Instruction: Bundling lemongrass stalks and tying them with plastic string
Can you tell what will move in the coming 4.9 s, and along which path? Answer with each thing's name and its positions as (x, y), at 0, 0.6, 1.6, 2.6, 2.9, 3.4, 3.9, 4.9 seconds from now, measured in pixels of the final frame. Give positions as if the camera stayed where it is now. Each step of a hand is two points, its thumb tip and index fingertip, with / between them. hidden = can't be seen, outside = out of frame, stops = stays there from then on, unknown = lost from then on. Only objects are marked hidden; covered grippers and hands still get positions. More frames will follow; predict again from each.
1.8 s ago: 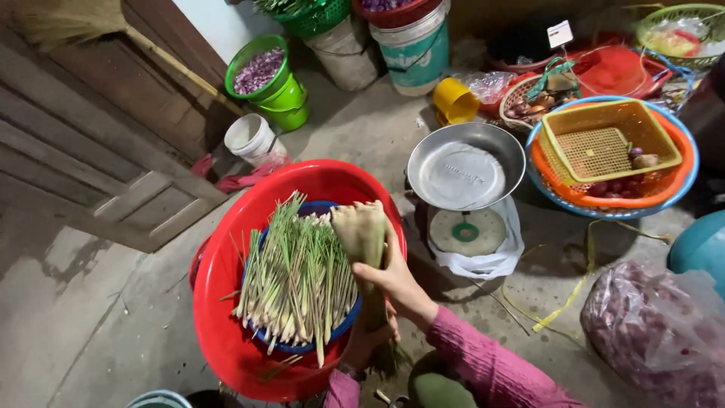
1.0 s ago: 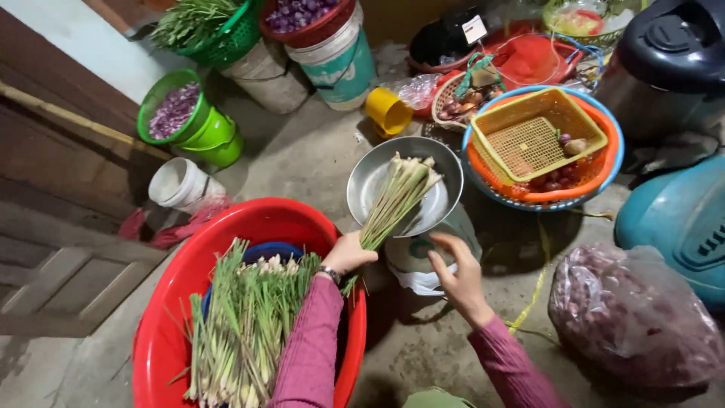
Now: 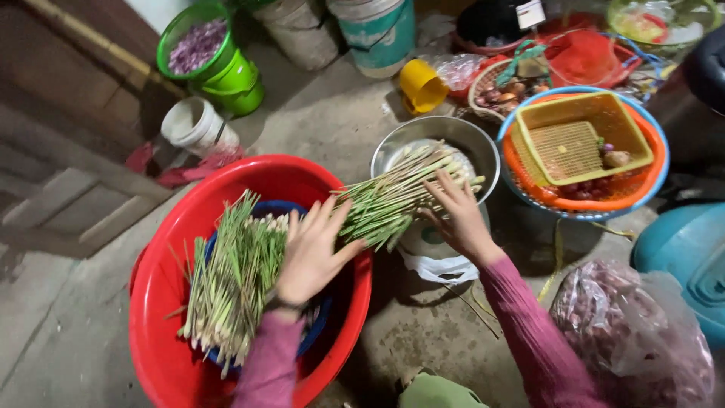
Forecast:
handful of lemongrass stalks: hidden hidden (269, 299) (280, 309) (271, 318) (225, 402) outside outside
left hand: (363, 242)/(347, 205) (267, 376)/(261, 382) (266, 356)/(260, 343) (265, 338)/(257, 326) (281, 330)/(258, 307) outside/(235, 386) outside outside
right hand: (422, 213)/(425, 187) (320, 349)/(323, 354) (270, 329)/(281, 341) (267, 319)/(270, 330) (252, 314)/(259, 329) outside outside outside

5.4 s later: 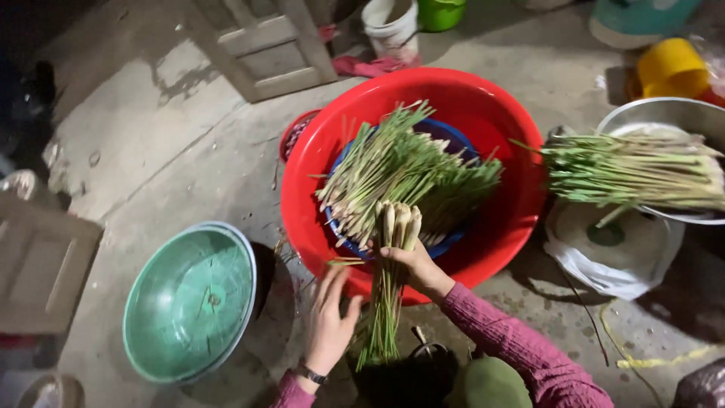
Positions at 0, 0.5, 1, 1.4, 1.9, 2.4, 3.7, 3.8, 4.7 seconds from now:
handful of lemongrass stalks: (389, 278) (419, 291) (411, 293) (413, 287) (484, 231) (655, 161) hidden hidden hidden
left hand: (359, 302)/(344, 268) (382, 273)/(385, 267) (386, 272)/(391, 266) (402, 272)/(391, 256) (431, 283)/(442, 230) (603, 168)/(643, 140) (714, 202)/(710, 118) (691, 281)/(718, 202) (447, 291)/(456, 288)
right hand: (384, 254)/(376, 237) (425, 254)/(405, 241) (425, 252)/(418, 255) (425, 249)/(418, 243) (504, 219)/(490, 201) (580, 328)/(567, 304) (544, 291)/(528, 287) (533, 327)/(520, 318) outside

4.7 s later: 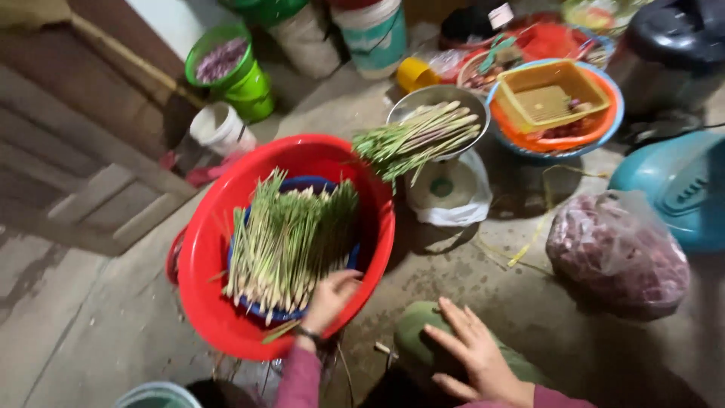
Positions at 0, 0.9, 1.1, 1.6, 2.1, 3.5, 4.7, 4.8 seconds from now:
few lemongrass stalks: hidden hidden (311, 250) (353, 239) (358, 283) (324, 283) (324, 299) (324, 298)
left hand: (356, 286)/(361, 279) (323, 281)/(308, 277) (301, 281)/(300, 282) (364, 312)/(368, 296) (380, 320)/(383, 312) (304, 309)/(306, 296) (308, 318)/(308, 304) (309, 318)/(309, 304)
right hand: (438, 376)/(430, 327) (467, 363)/(453, 335) (461, 358)/(443, 328) (368, 283)/(367, 276) (392, 308)/(393, 296) outside/(420, 360) outside/(418, 369) outside/(418, 368)

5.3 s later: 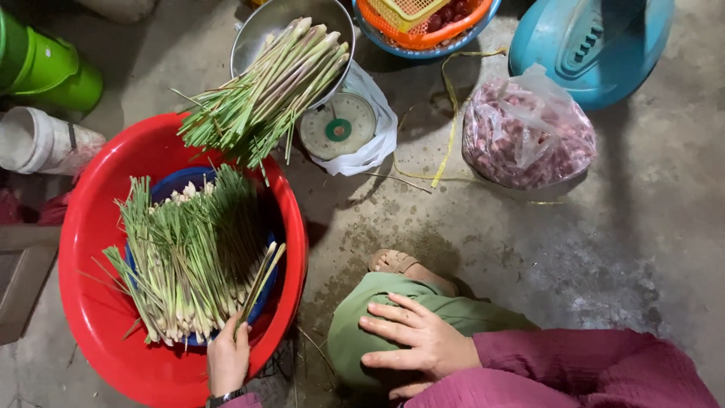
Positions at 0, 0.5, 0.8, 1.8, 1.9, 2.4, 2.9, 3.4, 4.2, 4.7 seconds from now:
large bunch of lemongrass stalks: (265, 91) (265, 91) (265, 91) (276, 100) (278, 98) (278, 96) (194, 342) outside outside outside
few lemongrass stalks: (253, 295) (165, 254) (214, 90) hidden hidden hidden hidden hidden hidden hidden
left hand: (241, 328)/(237, 313) (179, 289)/(178, 284) (182, 137)/(180, 108) (267, 108)/(245, 111) (282, 104)/(243, 105) (304, 149)/(243, 108) (306, 402)/outside outside outside outside
right hand: (389, 396)/(365, 359) (394, 333)/(370, 318) (380, 234)/(355, 230) (278, 81)/(268, 114) (291, 85)/(271, 113) (286, 111)/(278, 116) (249, 373)/(237, 364) outside (355, 395)/(355, 405) outside

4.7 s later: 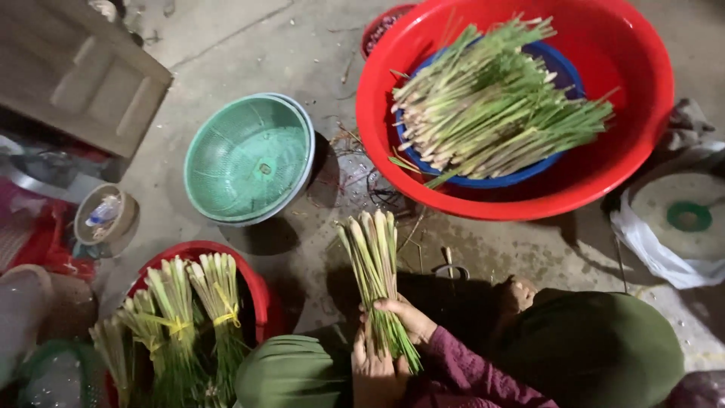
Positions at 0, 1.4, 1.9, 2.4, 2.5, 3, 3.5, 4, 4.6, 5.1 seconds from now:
large bunch of lemongrass stalks: (379, 289) hidden hidden (440, 239) (428, 234) (338, 305) (384, 222) (387, 280) (403, 170) (406, 189)
black plastic string: hidden (365, 164) (353, 157) (287, 2) (326, 70) (425, 251) (354, 243) (396, 276) (415, 180) (422, 198)
left hand: (406, 360)/(384, 327) (369, 168)/(369, 167) (345, 153)/(346, 152) (247, 78)/(250, 77) (258, 100)/(261, 101) (434, 201)/(451, 188) (334, 255)/(350, 260) (384, 247)/(387, 243) (362, 239)/(381, 227) (365, 265)/(364, 244)

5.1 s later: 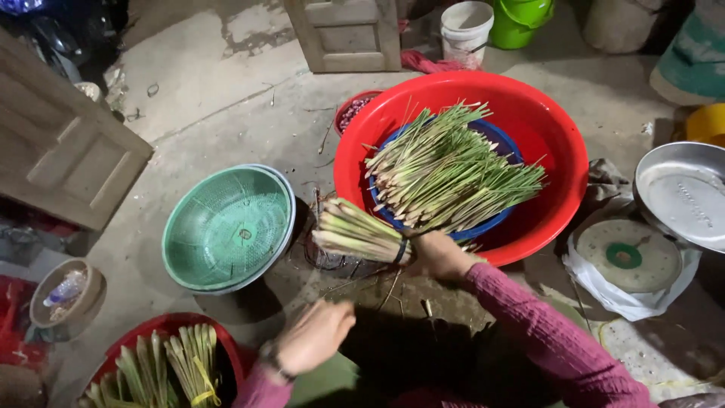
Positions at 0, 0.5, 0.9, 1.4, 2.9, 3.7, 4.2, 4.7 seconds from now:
large bunch of lemongrass stalks: (385, 244) (371, 292) (380, 263) (404, 232) (415, 330) (422, 346) stops
black plastic string: (401, 250) (396, 298) (396, 274) (431, 254) hidden (440, 368) stops
left hand: (353, 319)/(350, 298) (347, 301)/(351, 296) (342, 310)/(343, 319) (365, 361)/(366, 354) (428, 373)/(434, 357) (417, 391)/(407, 397) (381, 386)/(385, 407) outside
right hand: (408, 271)/(400, 250) (407, 330)/(390, 299) (410, 306)/(398, 284) (432, 270)/(433, 246) (453, 369)/(449, 333) (477, 330)/(477, 330) (475, 326)/(475, 327) (466, 335)/(461, 332)

